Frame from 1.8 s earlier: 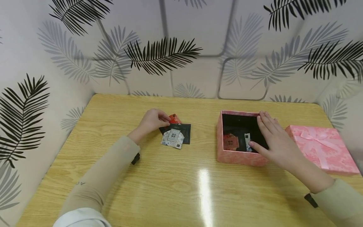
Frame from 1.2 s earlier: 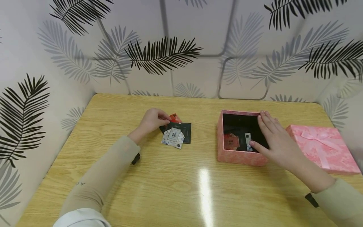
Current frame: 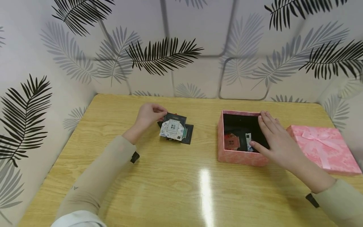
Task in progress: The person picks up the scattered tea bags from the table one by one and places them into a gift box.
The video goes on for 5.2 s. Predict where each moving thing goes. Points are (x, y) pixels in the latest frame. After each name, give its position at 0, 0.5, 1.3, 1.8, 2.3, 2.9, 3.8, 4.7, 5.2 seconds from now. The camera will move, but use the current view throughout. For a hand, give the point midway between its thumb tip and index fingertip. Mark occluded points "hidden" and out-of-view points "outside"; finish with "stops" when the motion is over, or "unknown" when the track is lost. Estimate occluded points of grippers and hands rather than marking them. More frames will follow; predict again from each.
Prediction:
white and blue floral tea bag: (173, 127) (184, 119) (225, 118) (239, 126) (242, 132) (244, 135) (240, 139) stops
left hand: (169, 113) (181, 104) (217, 101) (231, 108) (235, 114) (233, 119) (233, 117) (218, 111) (201, 108)

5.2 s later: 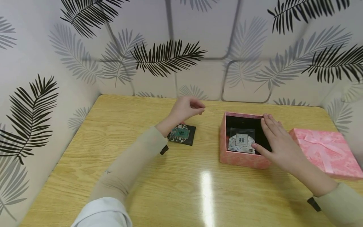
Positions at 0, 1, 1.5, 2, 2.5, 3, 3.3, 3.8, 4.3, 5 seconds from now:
green floral tea bag: (182, 134) (182, 134) (182, 134) (183, 134) (183, 134) (183, 135) (184, 132) (183, 130) (180, 123) (203, 115)
left hand: (204, 109) (180, 110) (180, 120) (180, 124) (180, 125) (179, 124) (179, 123) (177, 121) (174, 115) (195, 105)

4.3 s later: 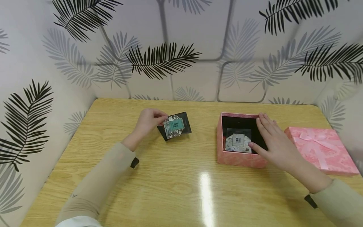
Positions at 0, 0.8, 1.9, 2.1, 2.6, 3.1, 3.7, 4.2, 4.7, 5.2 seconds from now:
green floral tea bag: (176, 125) (198, 116) (234, 130) (237, 132) (243, 135) (243, 138) (245, 142) stops
left hand: (170, 117) (191, 106) (225, 116) (229, 118) (235, 121) (236, 125) (239, 126) (234, 121) (224, 115) (207, 112)

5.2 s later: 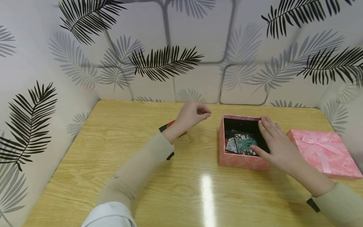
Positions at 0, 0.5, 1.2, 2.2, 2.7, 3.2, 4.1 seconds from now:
red and black tea bag: (167, 125) (167, 125) (167, 125) (174, 130) stops
left hand: (209, 114) (191, 110) (178, 113) (177, 121) (179, 122) (181, 124) (178, 120)

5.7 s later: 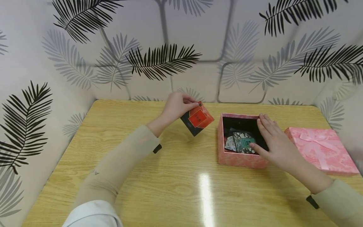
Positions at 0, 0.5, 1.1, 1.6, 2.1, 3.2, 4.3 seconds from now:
red and black tea bag: (197, 119) (219, 118) (235, 127) (240, 133) (240, 138) (238, 141) (238, 141)
left hand: (197, 105) (215, 104) (231, 113) (237, 118) (244, 123) (242, 123) (232, 125)

